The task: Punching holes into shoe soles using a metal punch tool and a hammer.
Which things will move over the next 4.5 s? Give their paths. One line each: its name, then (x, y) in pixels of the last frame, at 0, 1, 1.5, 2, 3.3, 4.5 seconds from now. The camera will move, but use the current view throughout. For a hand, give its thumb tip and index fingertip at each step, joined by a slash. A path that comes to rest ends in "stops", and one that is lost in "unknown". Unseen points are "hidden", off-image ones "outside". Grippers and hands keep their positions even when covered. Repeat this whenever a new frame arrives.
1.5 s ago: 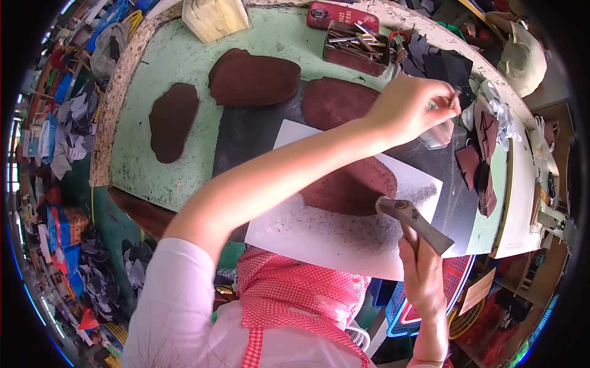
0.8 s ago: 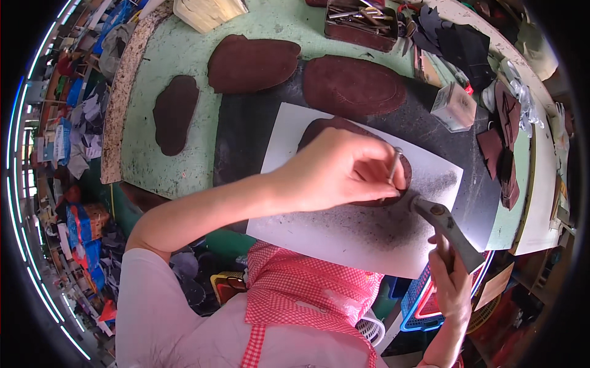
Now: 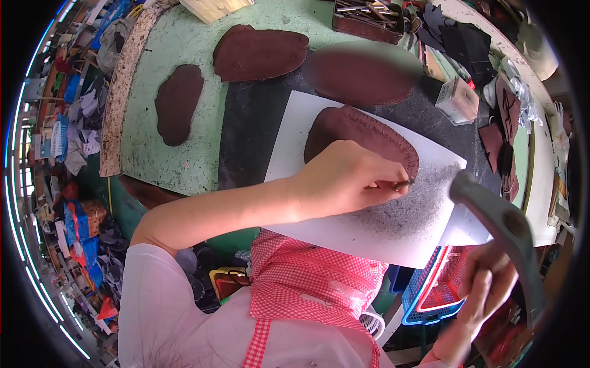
metal hammer with wooden handle: (505, 230) (505, 268) (460, 217) (518, 254) (521, 237) (423, 209)
thin metal punch: (402, 184) (403, 194) (394, 185) (384, 175) (373, 173) (371, 137)
left hand: (391, 198)/(399, 190) (386, 201)/(395, 188) (374, 193)/(383, 184) (375, 191)/(381, 187) (359, 194)/(369, 181) (364, 163)/(371, 159)
right hand: (480, 269)/(483, 241) (488, 296)/(494, 252) (446, 260)/(450, 235) (445, 274)/(459, 240) (472, 294)/(475, 259) (423, 241)/(422, 208)

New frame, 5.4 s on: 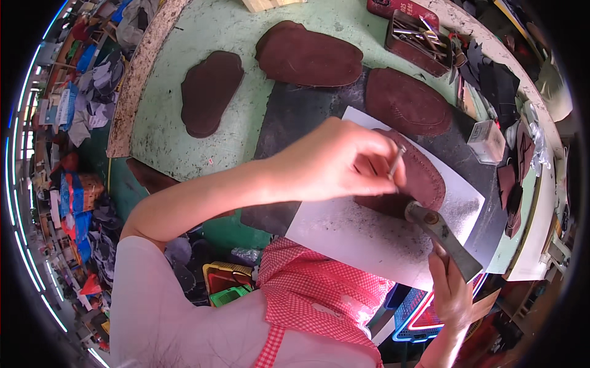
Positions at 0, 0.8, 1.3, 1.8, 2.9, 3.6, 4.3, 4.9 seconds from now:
metal hammer with wooden handle: (439, 237) (466, 238) (480, 241) (507, 245) (471, 237) (470, 232) (446, 230) (446, 230)
thin metal punch: (395, 164) (400, 195) (390, 178) (386, 178) (379, 179) (387, 142) (383, 92) (374, 42)
brown leather sole piece: (400, 177) (400, 177) (400, 177) (400, 177) (400, 177) (400, 177) (383, 170) (288, 60)
brown leather sole piece: (407, 102) (407, 102) (407, 102) (407, 102) (407, 102) (407, 102) (413, 108) (438, 95)
left hand: (384, 189)/(393, 182) (381, 208)/(386, 201) (373, 203)/(382, 192) (372, 199)/(380, 190) (365, 201)/(369, 194) (372, 170)/(364, 164) (382, 164)/(382, 135) (414, 87)/(377, 77)
right hand: (433, 256)/(434, 255) (452, 273)/(455, 249) (463, 274)/(455, 269) (480, 291)/(470, 265) (451, 274)/(442, 263) (453, 254)/(459, 248) (454, 154)/(460, 132) (439, 111)/(449, 87)

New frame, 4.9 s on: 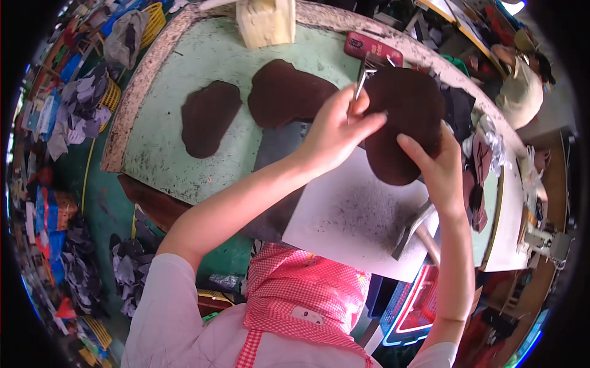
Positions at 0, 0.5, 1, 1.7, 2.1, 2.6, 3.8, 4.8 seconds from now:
metal hammer with wooden handle: (419, 230) (419, 230) (428, 250) (444, 241) (454, 239) (500, 233) (462, 238) (463, 226)
thin metal punch: (359, 87) (404, 111) (433, 130) (417, 157) (419, 192) (414, 202) (412, 221) (406, 206)
brown leather sole piece: (403, 124) (376, 188) (380, 194) stops
left hand: (386, 120)/(359, 113) (378, 172)/(376, 158) (424, 143)/(421, 136) (426, 166)/(422, 164) (416, 211)/(418, 206) (407, 215)/(410, 210) (400, 218)/(403, 213) (394, 214)/(397, 210)
right hand: (404, 136)/(411, 118) (405, 256)/(408, 248) (429, 260)/(435, 250) (439, 254)/(433, 246) (451, 252)/(448, 241) (491, 259)/(492, 237) (456, 253)/(454, 240) (458, 252)/(457, 231)

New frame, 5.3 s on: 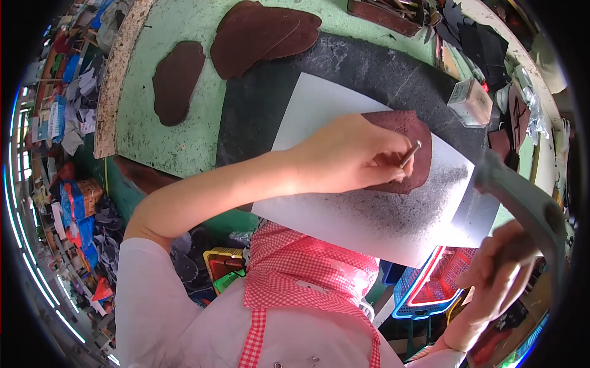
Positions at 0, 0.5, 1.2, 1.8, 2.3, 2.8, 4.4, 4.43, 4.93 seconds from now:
metal hammer with wooden handle: (535, 216) (537, 238) (538, 210) (505, 230) (476, 193) (538, 215) (434, 175) (442, 169) (436, 176)
thin metal punch: (409, 155) (406, 165) (397, 156) (393, 180) (375, 153) (374, 149) (346, 138) (341, 129) (401, 81)
left hand: (394, 175)/(398, 168) (388, 182)/(391, 173) (379, 179)/(383, 170) (369, 182)/(373, 174) (357, 174)/(360, 166) (357, 173)/(359, 163) (335, 160)/(340, 153) (336, 152)/(340, 145) (402, 100)/(400, 97)
right hand: (494, 253)/(484, 230) (458, 278)/(457, 268) (498, 272)/(481, 257) (454, 263)/(468, 247) (458, 244)/(448, 230) (471, 285)/(472, 264) (432, 217)/(426, 205) (437, 205)/(432, 195) (429, 203)/(429, 186)

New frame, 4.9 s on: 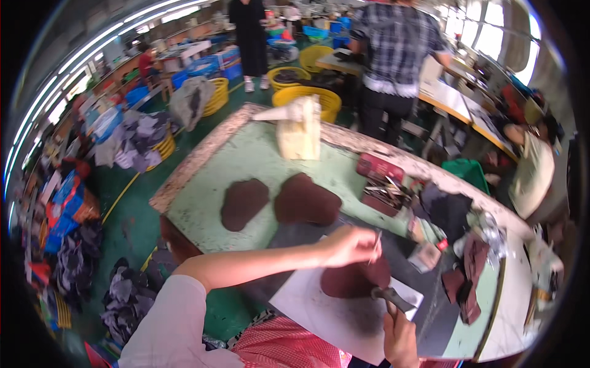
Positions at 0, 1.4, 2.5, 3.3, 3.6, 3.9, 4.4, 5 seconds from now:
metal hammer with wooden handle: (394, 300) (407, 302) (409, 319) (444, 315) (476, 315) (452, 301) (470, 316) (447, 314)
thin metal punch: (377, 244) (344, 288) (397, 248) (386, 284) (389, 297) (385, 285) (389, 301) (377, 286)
left hand: (375, 254)/(375, 253) (337, 297)/(339, 296) (399, 256)/(400, 256) (381, 297)/(385, 293) (381, 304)/(384, 298) (378, 295)/(381, 295) (382, 306)/(387, 298) (374, 297)/(377, 295)
right hand: (387, 316)/(389, 308) (402, 315)/(401, 313) (404, 329)/(403, 331) (433, 332)/(432, 324) (434, 335)/(431, 327) (443, 316)/(436, 312) (427, 357)/(426, 351) (441, 326)/(437, 327)

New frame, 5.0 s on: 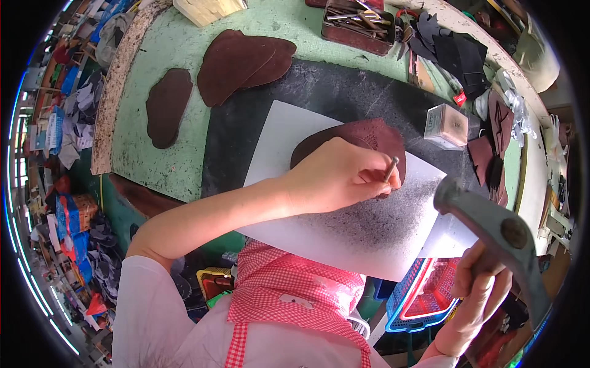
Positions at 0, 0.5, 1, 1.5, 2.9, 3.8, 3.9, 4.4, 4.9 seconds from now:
metal hammer with wooden handle: (500, 237) (487, 228) (496, 242) (422, 220) (469, 207) (512, 222) (527, 248) (531, 234) (498, 217)
thin metal punch: (390, 170) (385, 166) (389, 171) (413, 110) (379, 162) (372, 167) (384, 181) (372, 166) (358, 162)
left hand: (387, 191)/(392, 185) (385, 182)/(388, 180) (385, 190)/(390, 184) (416, 135)/(417, 133) (376, 188)/(381, 176) (366, 197)/(369, 183) (373, 202)/(379, 188) (366, 190)/(370, 185) (354, 186)/(358, 178)
right hand: (494, 268)/(481, 247) (479, 260)/(481, 228) (484, 275)/(486, 237) (415, 238)/(422, 229) (455, 252)/(463, 222) (473, 285)/(464, 279) (468, 314)/(467, 290) (480, 290)/(473, 266) (472, 271)/(467, 244)

